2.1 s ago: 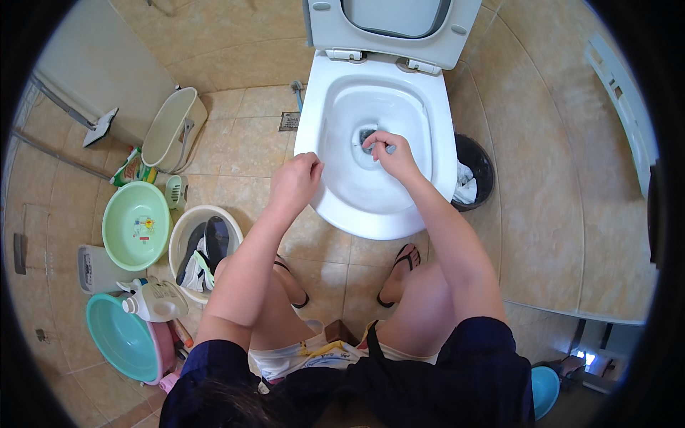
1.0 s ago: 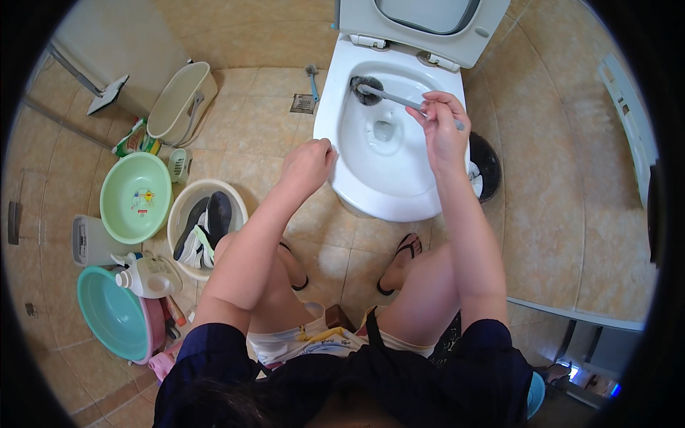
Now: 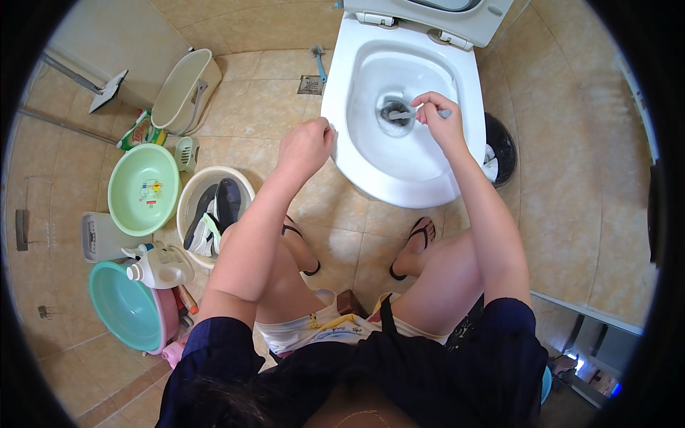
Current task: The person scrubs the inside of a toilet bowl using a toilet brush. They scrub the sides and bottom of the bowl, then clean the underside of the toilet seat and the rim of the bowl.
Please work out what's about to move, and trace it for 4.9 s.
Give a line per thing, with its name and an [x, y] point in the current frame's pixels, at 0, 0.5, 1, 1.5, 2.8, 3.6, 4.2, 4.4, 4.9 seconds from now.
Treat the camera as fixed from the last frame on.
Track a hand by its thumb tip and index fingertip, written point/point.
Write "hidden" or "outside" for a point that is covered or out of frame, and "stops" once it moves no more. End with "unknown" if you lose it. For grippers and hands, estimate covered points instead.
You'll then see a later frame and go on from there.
gray toilet brush: [410, 114] [423, 93] [423, 110] [427, 134] [417, 86] [404, 98] [406, 112] [430, 127] [451, 139]
left hand: [330, 132]/[324, 135] [331, 132]/[324, 134] [334, 130]/[326, 133] [337, 128]/[329, 131] [365, 130]/[357, 135] [363, 129]/[357, 133] [370, 143]/[364, 146] [375, 149]/[368, 153] [371, 141]/[365, 143]
right hand: [426, 107]/[413, 108] [474, 97]/[465, 84] [488, 105]/[478, 91] [507, 112]/[495, 101] [430, 70]/[413, 64] [412, 79]/[396, 86] [417, 101]/[404, 102] [454, 112]/[435, 112] [479, 119]/[463, 123]

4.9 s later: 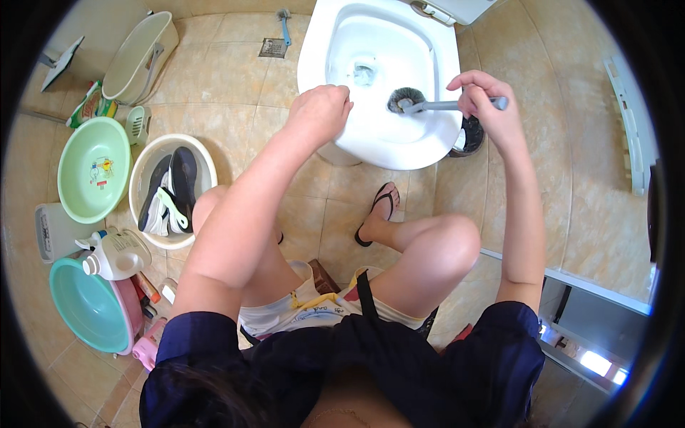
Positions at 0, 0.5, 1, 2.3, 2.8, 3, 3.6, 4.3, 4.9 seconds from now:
gray toilet brush: [439, 106] [426, 107] [420, 109] [439, 106] [445, 87] [443, 84] [448, 106] [370, 84] [434, 138]
right hand: [470, 90]/[453, 91] [457, 101]/[442, 105] [438, 122]/[426, 123] [451, 144]/[435, 142] [460, 125]/[447, 118] [458, 123]/[445, 116] [462, 133]/[448, 129] [372, 89]/[363, 91] [468, 157]/[454, 163]

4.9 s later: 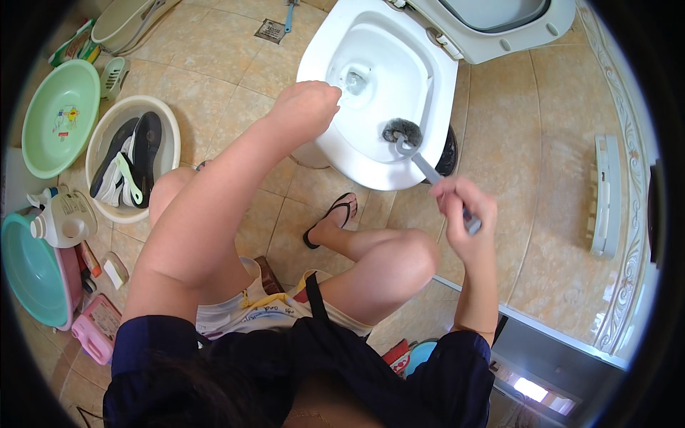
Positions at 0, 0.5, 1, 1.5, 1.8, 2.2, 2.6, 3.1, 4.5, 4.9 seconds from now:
gray toilet brush: [425, 168] [419, 163] [387, 103] [409, 87] [412, 78] [401, 95] [399, 95] [374, 87] [415, 100] [395, 88]
left hand: [333, 106]/[323, 109] [333, 107]/[324, 106] [332, 106]/[322, 105] [329, 108]/[319, 107] [327, 105]/[318, 103] [324, 103]/[316, 99] stops
right hand: [452, 193]/[437, 196] [450, 178]/[435, 182] [409, 97]/[397, 95] [439, 92]/[435, 84] [443, 89]/[438, 80] [419, 86]/[409, 81] [418, 86]/[411, 79] [380, 76]/[370, 73] [434, 96]/[427, 90] [408, 79]/[398, 76]

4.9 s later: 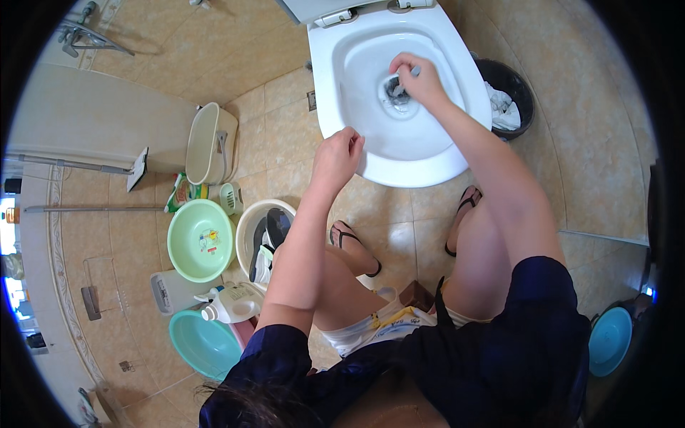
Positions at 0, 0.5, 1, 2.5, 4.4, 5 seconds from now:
gray toilet brush: [401, 85] [415, 94] [406, 89] [409, 83] [399, 94] [407, 96]
right hand: [402, 68]/[393, 74] [434, 62]/[421, 61] [413, 62]/[405, 64] [428, 62]/[419, 60] [397, 80]/[387, 85] [401, 77]/[393, 84]

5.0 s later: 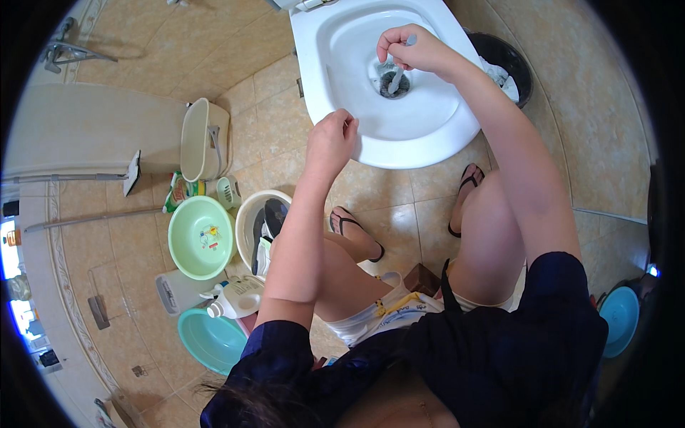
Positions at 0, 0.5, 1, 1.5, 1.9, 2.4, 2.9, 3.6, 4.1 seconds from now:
gray toilet brush: [399, 73] [404, 73] [401, 67] [442, 100] [427, 90] [410, 71] [394, 58] [374, 45] [386, 63]
right hand: [391, 53]/[384, 62] [393, 55]/[387, 64] [404, 49]/[397, 57] [457, 65]/[450, 79] [450, 36]/[440, 44] [422, 38]/[412, 44] [403, 40]/[393, 43] [399, 29]/[389, 31] [406, 39]/[396, 40]

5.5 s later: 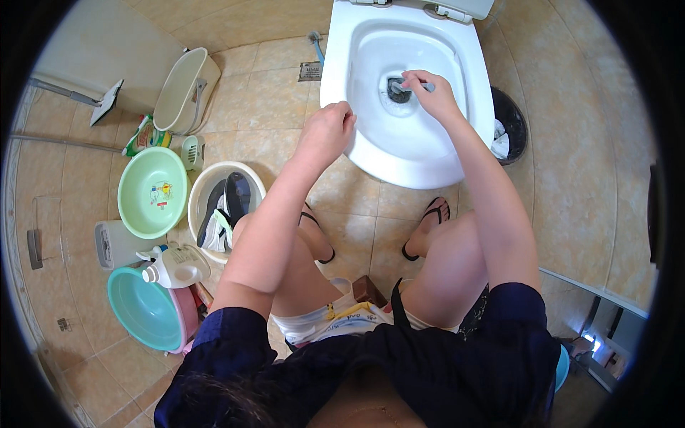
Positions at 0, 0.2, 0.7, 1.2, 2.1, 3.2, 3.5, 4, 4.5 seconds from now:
gray toilet brush: [405, 88] [409, 87] [411, 82] [412, 67] [410, 81] [410, 87] [413, 70] [412, 91] [419, 88]
right hand: [409, 78]/[403, 77] [420, 78]/[405, 76] [438, 72]/[423, 71] [449, 64]/[433, 64] [451, 67]/[434, 68] [422, 78]/[413, 83] [461, 61]/[444, 59] [439, 75]/[423, 78] [459, 69]/[442, 73]

